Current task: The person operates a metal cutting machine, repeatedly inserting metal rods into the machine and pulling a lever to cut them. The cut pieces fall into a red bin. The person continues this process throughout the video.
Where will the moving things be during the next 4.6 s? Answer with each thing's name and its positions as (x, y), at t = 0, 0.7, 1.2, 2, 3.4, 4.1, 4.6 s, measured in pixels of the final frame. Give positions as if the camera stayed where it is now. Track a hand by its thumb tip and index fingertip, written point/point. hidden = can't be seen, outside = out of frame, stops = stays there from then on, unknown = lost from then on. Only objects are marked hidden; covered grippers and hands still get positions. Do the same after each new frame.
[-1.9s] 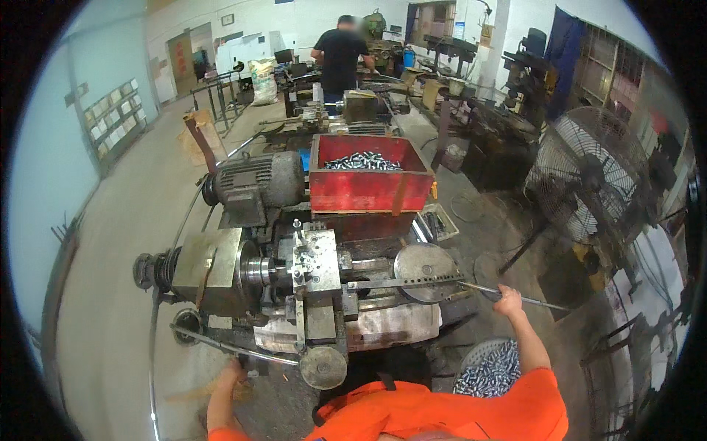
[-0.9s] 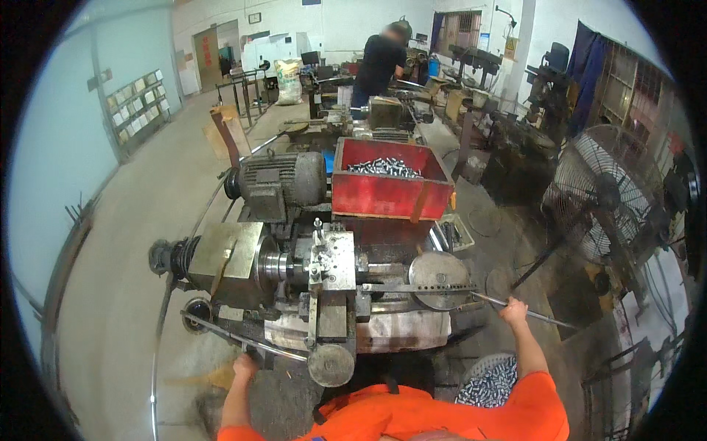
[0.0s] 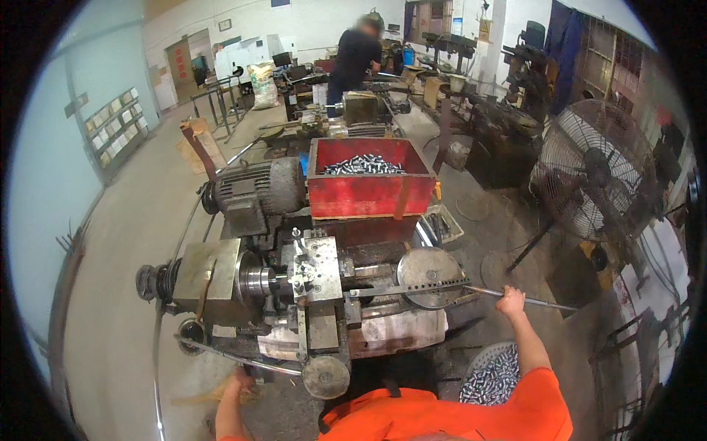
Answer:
straight steel feed lever: (519, 298) (521, 298) (517, 311) (480, 347) (525, 289) stops
long bent steel clamp lever: (158, 320) (158, 320) (158, 320) (158, 320) (158, 320) (158, 325) (176, 333)
short metal rod piece: (281, 277) (281, 277) (281, 277) (281, 277) (281, 277) (268, 279) (310, 238)
left hand: (254, 379)/(249, 382) (233, 373)/(226, 367) (211, 335)/(218, 341) (216, 339)/(215, 341) (180, 364)/(172, 356) (157, 397)/(154, 400) (199, 408)/(194, 407)
right hand: (502, 302)/(504, 289) (508, 308)/(517, 287) (527, 324)/(532, 318) (484, 380)/(483, 372) (349, 266)/(333, 250) (278, 293)/(279, 286) (315, 259)/(320, 250)

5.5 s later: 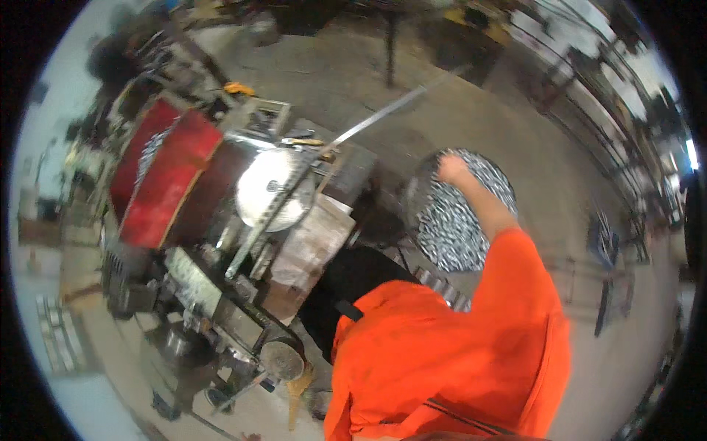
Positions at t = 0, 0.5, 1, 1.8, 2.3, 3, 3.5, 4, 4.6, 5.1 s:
straight steel feed lever: (392, 107) (392, 107) (392, 107) (392, 107) (392, 107) (392, 107) (392, 107) (392, 107) (394, 112) (411, 133)
sliding steel tool block: (193, 281) (193, 281) (193, 281) (193, 281) (193, 281) (193, 281) (193, 281) (193, 281) (193, 281) (184, 302)
short metal rod piece: hidden hidden (304, 262) (265, 326) (246, 330) (191, 305) stops
left hand: (239, 430)/(242, 430) (243, 431)/(246, 431) (234, 351)/(228, 345) (255, 332)/(268, 335) (246, 371)/(240, 363) (280, 437)/outside (280, 440)/outside outside (270, 385)/(262, 384) (226, 393)/(230, 390)
right hand: (442, 175)/(445, 166) (443, 181)/(443, 170) (333, 286)/(303, 279) (288, 346)/(273, 344) (264, 341)/(251, 341) (197, 312)/(194, 305) (199, 314)/(198, 311) (199, 317)/(195, 315) (351, 134)/(338, 122) (429, 137)/(426, 126)

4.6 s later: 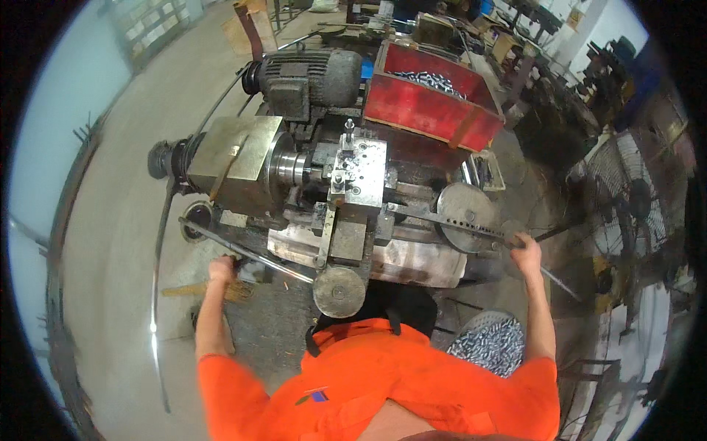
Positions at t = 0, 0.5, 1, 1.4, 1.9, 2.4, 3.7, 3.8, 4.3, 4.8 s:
straight steel feed lever: (547, 272) (524, 288) (472, 308) (498, 305) (539, 270) stops
long bent steel clamp lever: (162, 220) (162, 220) (162, 220) (162, 220) (162, 220) (162, 220) (159, 209) (169, 205) (176, 208) (177, 233)
sliding steel tool block: (360, 171) (357, 169) (346, 169) (351, 170) (364, 168) stops
short metal rod piece: (315, 171) (315, 171) (315, 171) (315, 171) (315, 171) (315, 171) (293, 171) (292, 169) (344, 136) hidden
left hand: (232, 270)/(229, 261) (215, 230)/(218, 234) (219, 226)/(217, 226) (218, 227)/(216, 229) (236, 254)/(228, 255) (255, 271)/(243, 271) (145, 291)/(140, 298) (163, 296)/(155, 301) (186, 303)/(177, 308) (272, 245)/(270, 236)
right hand: (515, 250)/(517, 236) (524, 301)/(530, 295) (460, 345)/(460, 337) (496, 329)/(503, 323) (509, 287)/(528, 266) (482, 301)/(485, 287) (306, 189)/(306, 179) (306, 187)/(305, 178) (352, 158)/(353, 149) (468, 232)/(468, 211)

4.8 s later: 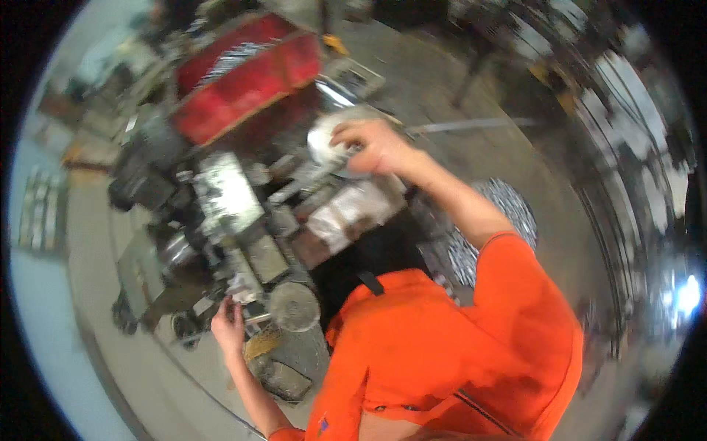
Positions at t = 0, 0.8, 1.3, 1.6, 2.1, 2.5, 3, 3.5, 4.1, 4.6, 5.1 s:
straight steel feed lever: (470, 125) (470, 125) (470, 125) (470, 125) (470, 125) (470, 125) (470, 125) (470, 125) (470, 125) (478, 123) (458, 183)
sliding steel tool block: (228, 194) (228, 194) (228, 194) (228, 194) (228, 194) (228, 194) (228, 194) (228, 194) (228, 194) (228, 194) (211, 214)
short metal rod piece: hidden hidden (461, 194) (303, 251) (274, 275) (219, 266) (201, 231) (203, 229) (197, 237) stops
left hand: (232, 309)/(226, 303) (236, 298)/(232, 298) (234, 297)/(232, 291) (282, 255)/(296, 250) (273, 275)/(287, 281) (215, 301)/(224, 298) (235, 404)/(222, 404) (228, 411)/(226, 412) (232, 347)/(225, 348) (231, 335)/(225, 333) (194, 328)/(197, 327)
right hand: (356, 160)/(339, 141) (468, 212)/(472, 204) (457, 196)/(456, 191) (341, 249)/(316, 247) (306, 281)/(281, 282) (252, 269)/(237, 266) (216, 230)/(209, 229) (214, 234)/(213, 231) (257, 214)/(235, 206) (459, 131)/(456, 112) (488, 211)/(488, 203)

